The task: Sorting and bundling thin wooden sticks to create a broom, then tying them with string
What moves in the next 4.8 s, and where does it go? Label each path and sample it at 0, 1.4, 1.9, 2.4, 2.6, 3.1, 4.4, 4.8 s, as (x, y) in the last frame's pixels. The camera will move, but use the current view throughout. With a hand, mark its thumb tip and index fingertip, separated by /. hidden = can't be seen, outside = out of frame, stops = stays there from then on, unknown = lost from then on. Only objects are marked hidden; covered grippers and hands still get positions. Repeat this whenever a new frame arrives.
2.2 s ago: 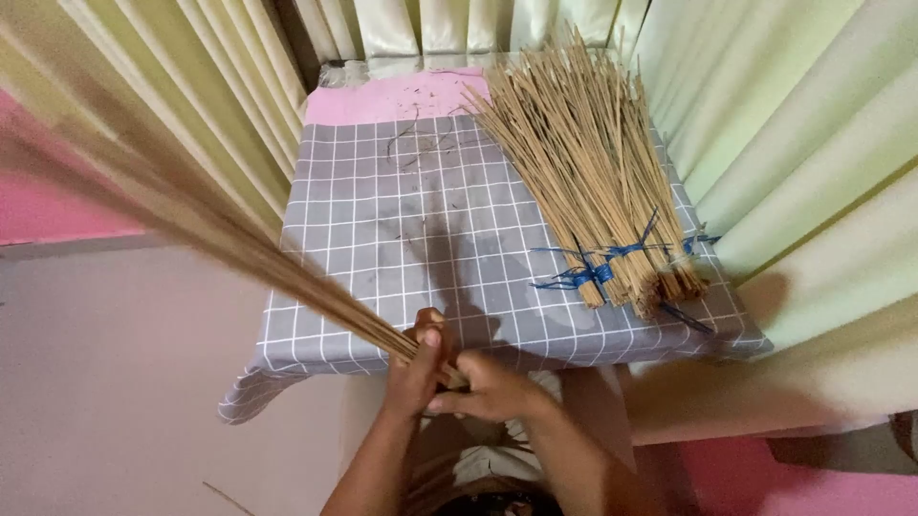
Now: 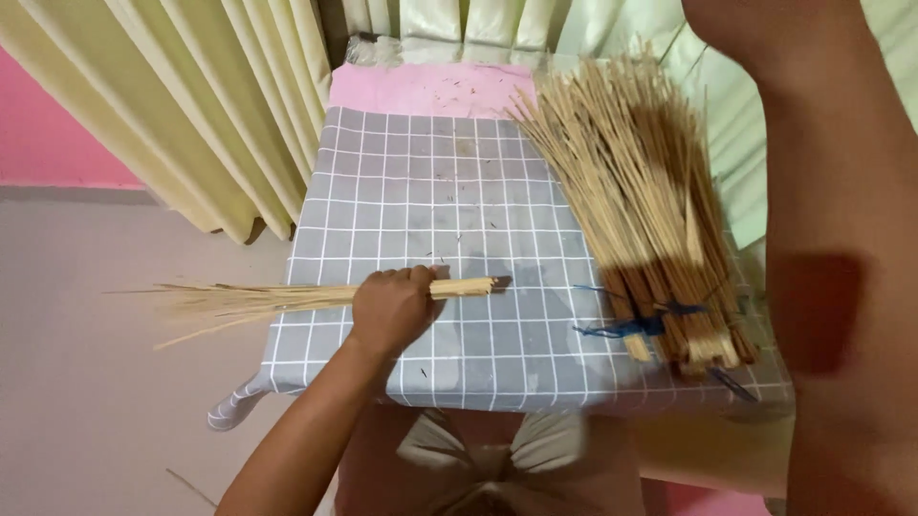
stick bundle: (323, 297) (371, 331) (344, 277) (388, 330) (337, 352) (346, 322) (343, 285) (371, 378)
thin white string: hidden (467, 393) (516, 332) (504, 439) (417, 419) (471, 449) (476, 381) (427, 466)
left hand: (434, 278)/(420, 284) (516, 325)/(488, 321) (508, 276)/(475, 284) (549, 401)/(518, 389) (461, 340)/(451, 349) (514, 381)/(487, 371) (506, 345)/(477, 336) (481, 442)/(463, 435)
right hand: outside/(652, 1) (564, 432)/(539, 422) unknown

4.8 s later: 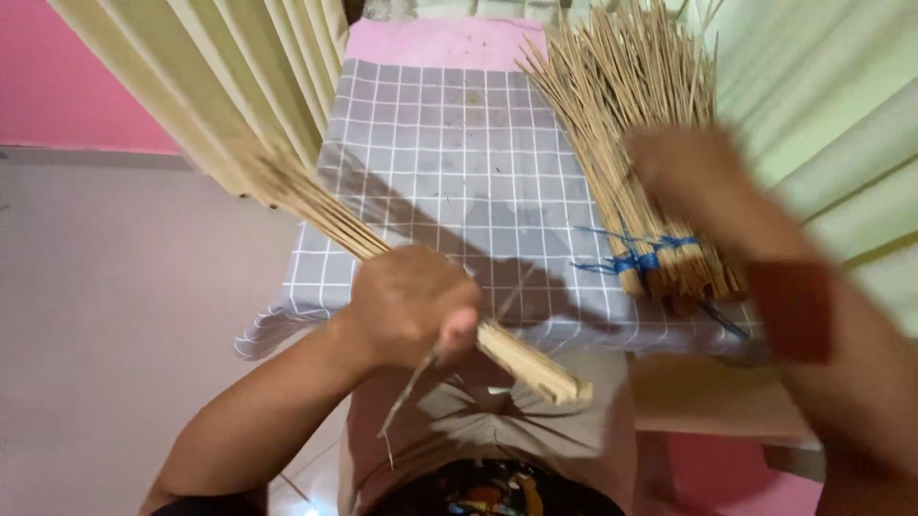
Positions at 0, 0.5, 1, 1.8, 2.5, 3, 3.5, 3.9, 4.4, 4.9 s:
stick bundle: (370, 251) (322, 174) (357, 207) (372, 215) (370, 217) (379, 235) (387, 232) (379, 222) (385, 235) (371, 214)
thin white string: (427, 361) (449, 235) (480, 294) (473, 306) (491, 286) (496, 307) (491, 312) (483, 282) (499, 317) (489, 281)
left hand: (469, 305)/(456, 312) (473, 175)/(450, 191) (507, 253)/(488, 250) (510, 250)/(484, 248) (518, 234)/(491, 238) (522, 269)/(501, 266) (526, 267)/(497, 265) (505, 234)/(482, 243) (525, 281)/(499, 279) (510, 232)/(484, 239)
right hand: (638, 160)/(635, 162) (528, 481)/(527, 471) (689, 238)/(714, 236) (546, 275)/(556, 272) (545, 391)/(526, 384) (606, 193)/(603, 216) (559, 245)/(548, 243) (493, 377)/(480, 370) (593, 229)/(587, 238) (512, 335)/(498, 321)

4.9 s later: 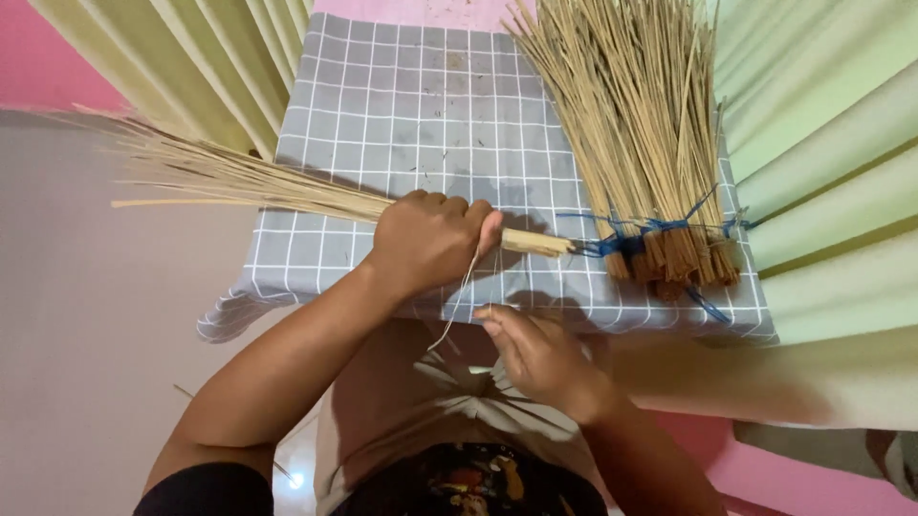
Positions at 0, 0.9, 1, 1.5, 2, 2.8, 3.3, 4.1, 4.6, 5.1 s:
stick bundle: (344, 204) (347, 231) (345, 232) (351, 236) (347, 235) (348, 235) (343, 232) (345, 187) (336, 236) (323, 226)
thin white string: (470, 272) (477, 307) (481, 316) (475, 313) (477, 317) (474, 313) (474, 305) (480, 323) (483, 297) (502, 316)
left hand: (490, 221)/(465, 229) (502, 263)/(475, 265) (505, 273)/(477, 274) (503, 266)/(472, 267) (500, 276)/(472, 275) (496, 267)/(469, 268) (497, 258)/(469, 261) (514, 281)/(484, 273) (498, 243)/(471, 253) (493, 281)/(483, 282)
right hand: (495, 327)/(480, 313) (518, 333)/(504, 320) (541, 319)/(524, 312) (501, 316)/(502, 323) (539, 288)/(519, 284) (540, 302)/(511, 296) (504, 332)/(491, 327) (526, 276)/(515, 286) (504, 300)/(492, 303) (522, 313)/(517, 315)

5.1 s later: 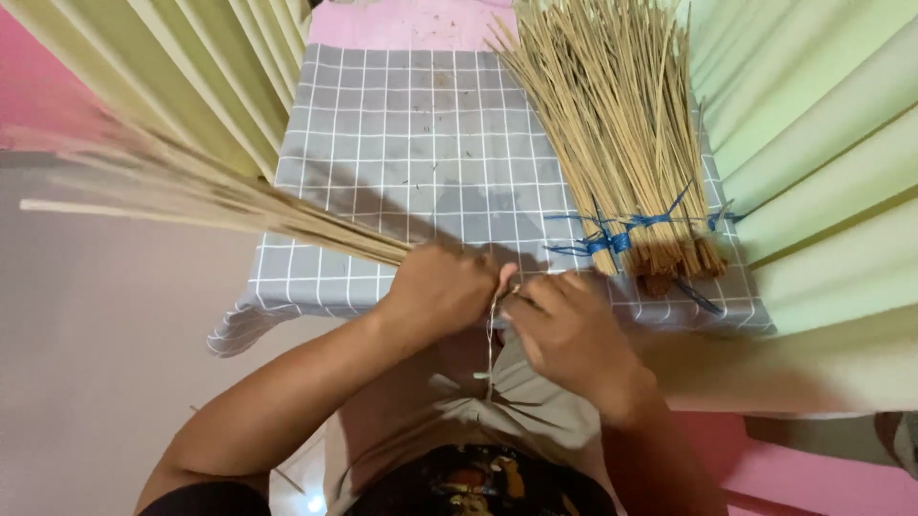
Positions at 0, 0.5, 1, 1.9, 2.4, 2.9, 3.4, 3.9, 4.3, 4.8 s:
stick bundle: (316, 226) (355, 189) (425, 152) (484, 194) (470, 200) (464, 206) (458, 208) (454, 211) (449, 217) (451, 207)
thin white string: (493, 308) (494, 314) (536, 297) (511, 292) (499, 287) (498, 285) (491, 279) (483, 294) (485, 291) (484, 283)
left hand: (483, 275)/(475, 276) (521, 268)/(496, 259) (555, 283)/(538, 277) (508, 306)/(516, 287) (486, 273)/(499, 273) (492, 279)/(504, 272) (493, 287)/(501, 284) (479, 288)/(487, 291) (487, 301)/(493, 283) (483, 290)/(489, 272)
right hand: (511, 304)/(507, 306) (523, 299)/(514, 303) (518, 305)/(503, 302) (525, 309)/(515, 294) (510, 292)/(510, 272) (510, 277)/(505, 265) (501, 282)/(489, 272) (499, 294)/(495, 298) (495, 293)/(488, 293) (496, 288)/(487, 285)

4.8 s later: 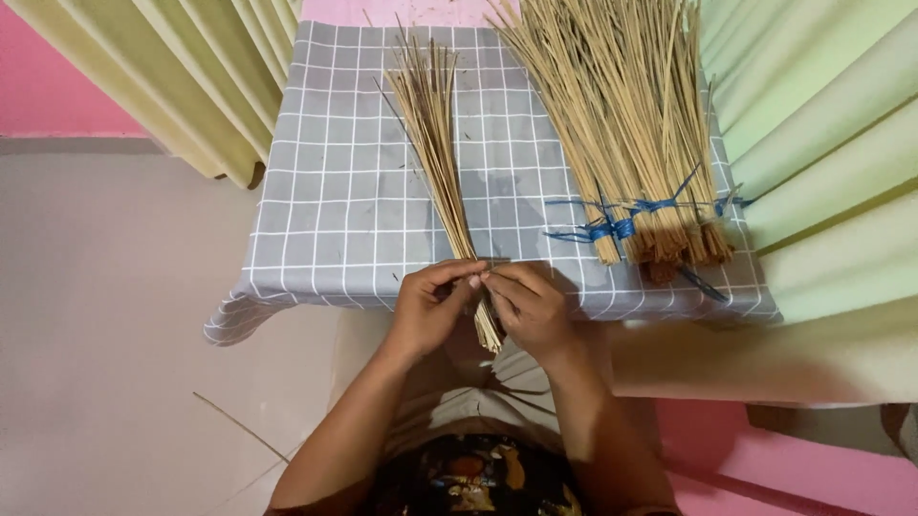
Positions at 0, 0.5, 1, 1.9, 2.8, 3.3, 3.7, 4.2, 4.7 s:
stick bundle: (446, 198) (444, 196) (444, 199) (445, 198) (454, 196) (456, 197) (459, 199) (439, 206) (681, 96)
thin white string: (480, 275) (478, 280) (477, 282) (475, 285) (492, 276) (496, 277) (500, 283) (499, 304) hidden
left hand: (479, 283)/(486, 264) (469, 283)/(476, 270) (473, 288)/(473, 280) (463, 291)/(471, 285) (429, 274)/(435, 274) (430, 271)/(438, 275) (455, 284)/(464, 296) (487, 302)/(501, 295) (442, 276)/(438, 253)
right hand: (493, 281)/(483, 278) (494, 283)/(483, 282) (491, 279)/(482, 280) (490, 282)/(482, 281) (535, 273)/(530, 274) (551, 270)/(544, 269) (552, 277)/(548, 273) (506, 345)/(514, 296) (663, 267)/(700, 208)

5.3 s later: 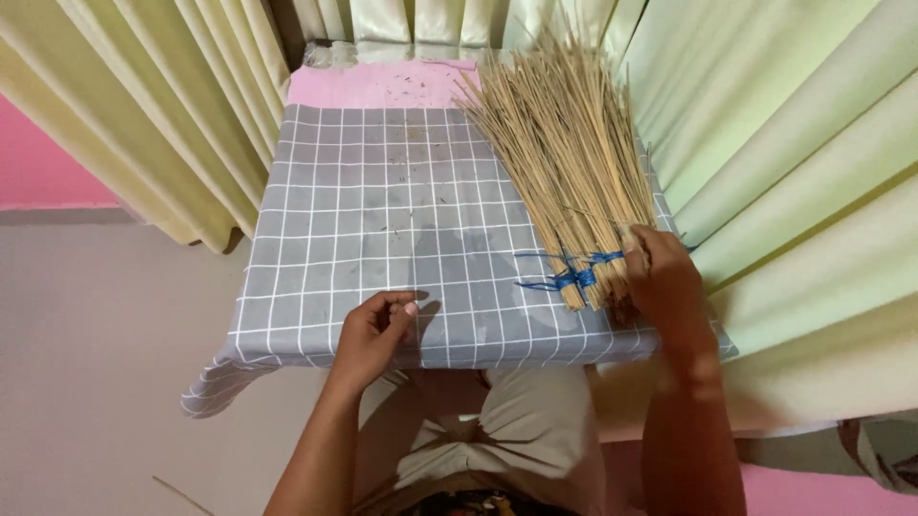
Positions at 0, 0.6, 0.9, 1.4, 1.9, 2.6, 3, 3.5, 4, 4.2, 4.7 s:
stick bundle with blue tie: (531, 205) (532, 204) (524, 190) (539, 189) (551, 201) (520, 178) (493, 168) (484, 177) stops
left hand: (413, 309)/(416, 302) (411, 308)/(413, 300) (412, 309)/(416, 303) (412, 310)/(415, 304) (411, 310)/(415, 303) (428, 319)/(431, 309) (481, 300)/(477, 280) (468, 293)/(471, 282) (469, 292)/(469, 280) (468, 296)/(468, 289) (476, 293)/(473, 284)
right hand: (631, 247)/(634, 226) (555, 306)/(571, 278) (551, 300)/(562, 270) (595, 284)/(587, 255) (632, 310)/(619, 269) (542, 329)/(545, 288) (499, 299)/(497, 269) (486, 301)/(481, 273) stops

